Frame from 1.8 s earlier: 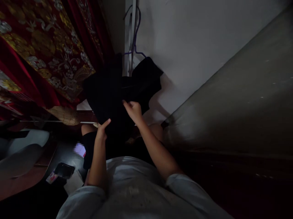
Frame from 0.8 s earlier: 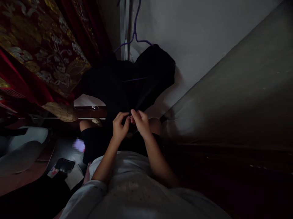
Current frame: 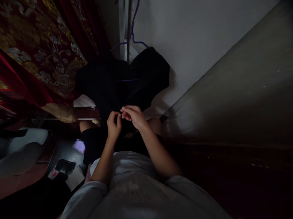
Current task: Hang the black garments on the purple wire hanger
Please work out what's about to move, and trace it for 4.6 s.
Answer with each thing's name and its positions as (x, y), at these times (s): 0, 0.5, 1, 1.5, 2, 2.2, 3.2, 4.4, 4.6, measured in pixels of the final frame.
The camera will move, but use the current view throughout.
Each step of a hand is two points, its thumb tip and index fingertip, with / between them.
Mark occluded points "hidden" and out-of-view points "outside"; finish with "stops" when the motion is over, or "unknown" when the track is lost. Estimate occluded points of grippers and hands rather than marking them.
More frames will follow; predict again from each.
black garment: (121, 90) (122, 89) (128, 95) (123, 87) (126, 97) (123, 113) (130, 109) stops
left hand: (120, 114)/(121, 116) (126, 105)/(125, 102) (132, 68)/(135, 69) (105, 44)/(108, 46) (90, 100)/(98, 104) (102, 100)/(104, 103) (109, 117)/(108, 121) (104, 91)/(102, 96) (96, 95)/(92, 98)
right hand: (122, 105)/(122, 110) (130, 59)/(127, 72) (137, 60)/(137, 72) (127, 86)/(129, 92) (129, 103)/(131, 108) (134, 105)/(136, 109) (140, 73)/(146, 83) (154, 75)/(159, 84) (154, 75)/(159, 85)

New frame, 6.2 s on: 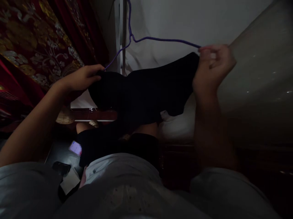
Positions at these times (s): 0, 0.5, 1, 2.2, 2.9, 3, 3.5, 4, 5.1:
black garment: (137, 97) (136, 94) (131, 92) (105, 117) (127, 94) (127, 94) (117, 90) stops
purple wire hanger: (132, 40) (121, 41) (125, 46) (82, 81) (120, 41) (120, 41) (117, 45) stops
left hand: (99, 77)/(105, 74) (90, 63)/(95, 59) (101, 62)/(98, 65) (76, 89)/(81, 82) (114, 110)/(121, 95) (117, 112)/(122, 100) (123, 113)/(121, 110) (123, 116)/(120, 113) (122, 115)/(123, 115)

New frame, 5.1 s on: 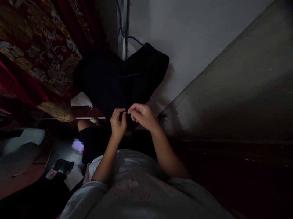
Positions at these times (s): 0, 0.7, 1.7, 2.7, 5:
black garment: (121, 84) (126, 87) (129, 103) (126, 100) (131, 89)
left hand: (125, 111)/(126, 111) (125, 80)/(122, 69) (106, 100)/(109, 102) unknown
right hand: (128, 111)/(128, 114) (131, 53)/(131, 61) (139, 100)/(141, 105) (137, 68)/(144, 74) (173, 45)/(154, 60)

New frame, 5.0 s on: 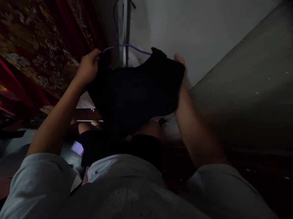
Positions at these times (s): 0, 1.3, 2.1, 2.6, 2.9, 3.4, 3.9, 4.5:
black garment: (130, 94) (130, 91) (118, 108) (112, 134) (123, 93) (120, 98) (114, 92) (122, 93)
purple wire hanger: (118, 44) (118, 45) (90, 53) (115, 88) (148, 40) (129, 46) stops
left hand: (103, 56)/(106, 58) (97, 61)/(103, 63) (108, 56)/(104, 58) (127, 76)/(136, 64) (84, 63)/(99, 75) (104, 97)/(98, 91) (100, 100)/(93, 98) (124, 120)/(124, 113)
right hand: (170, 54)/(153, 68) (170, 63)/(159, 73) (149, 88)/(145, 88) (116, 104)/(117, 84) (147, 78)/(164, 47) (135, 88)/(140, 60) (121, 112)/(121, 116) (125, 118)/(126, 115)

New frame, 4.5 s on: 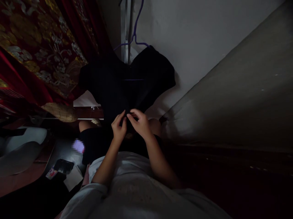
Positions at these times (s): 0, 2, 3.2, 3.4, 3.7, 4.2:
black garment: (125, 90) (126, 91) (135, 117) (125, 103) (129, 101) (130, 99)
left hand: (126, 117)/(126, 111) (91, 100)/(97, 106) (110, 119)/(110, 119) (102, 109)/(98, 114) (102, 102)/(97, 106) (100, 96)/(96, 100)
right hand: (127, 115)/(128, 113) (127, 110)/(124, 101) (140, 91)/(142, 88) (137, 78)/(140, 78) (144, 71)/(147, 76) (153, 74)/(163, 81)

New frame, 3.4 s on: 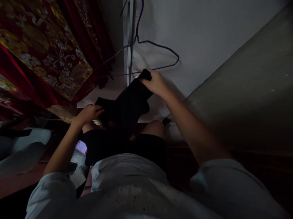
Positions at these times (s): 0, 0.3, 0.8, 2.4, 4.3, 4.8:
black garment: (127, 105) (131, 103) (132, 101) (138, 89) (130, 91) (121, 88)
purple wire hanger: (137, 41) (137, 41) (137, 41) (136, 43) (128, 40) (126, 45)
left hand: (104, 111)/(100, 115) (104, 104)/(100, 108) (103, 98)/(99, 102) (102, 65)/(97, 67) (128, 108)/(132, 94) (125, 117)/(126, 117)
right hand: (139, 80)/(143, 80) (146, 73)/(149, 78) (155, 76)/(166, 83) (199, 52)/(165, 74) (194, 62)/(172, 63) (145, 104)/(147, 102)

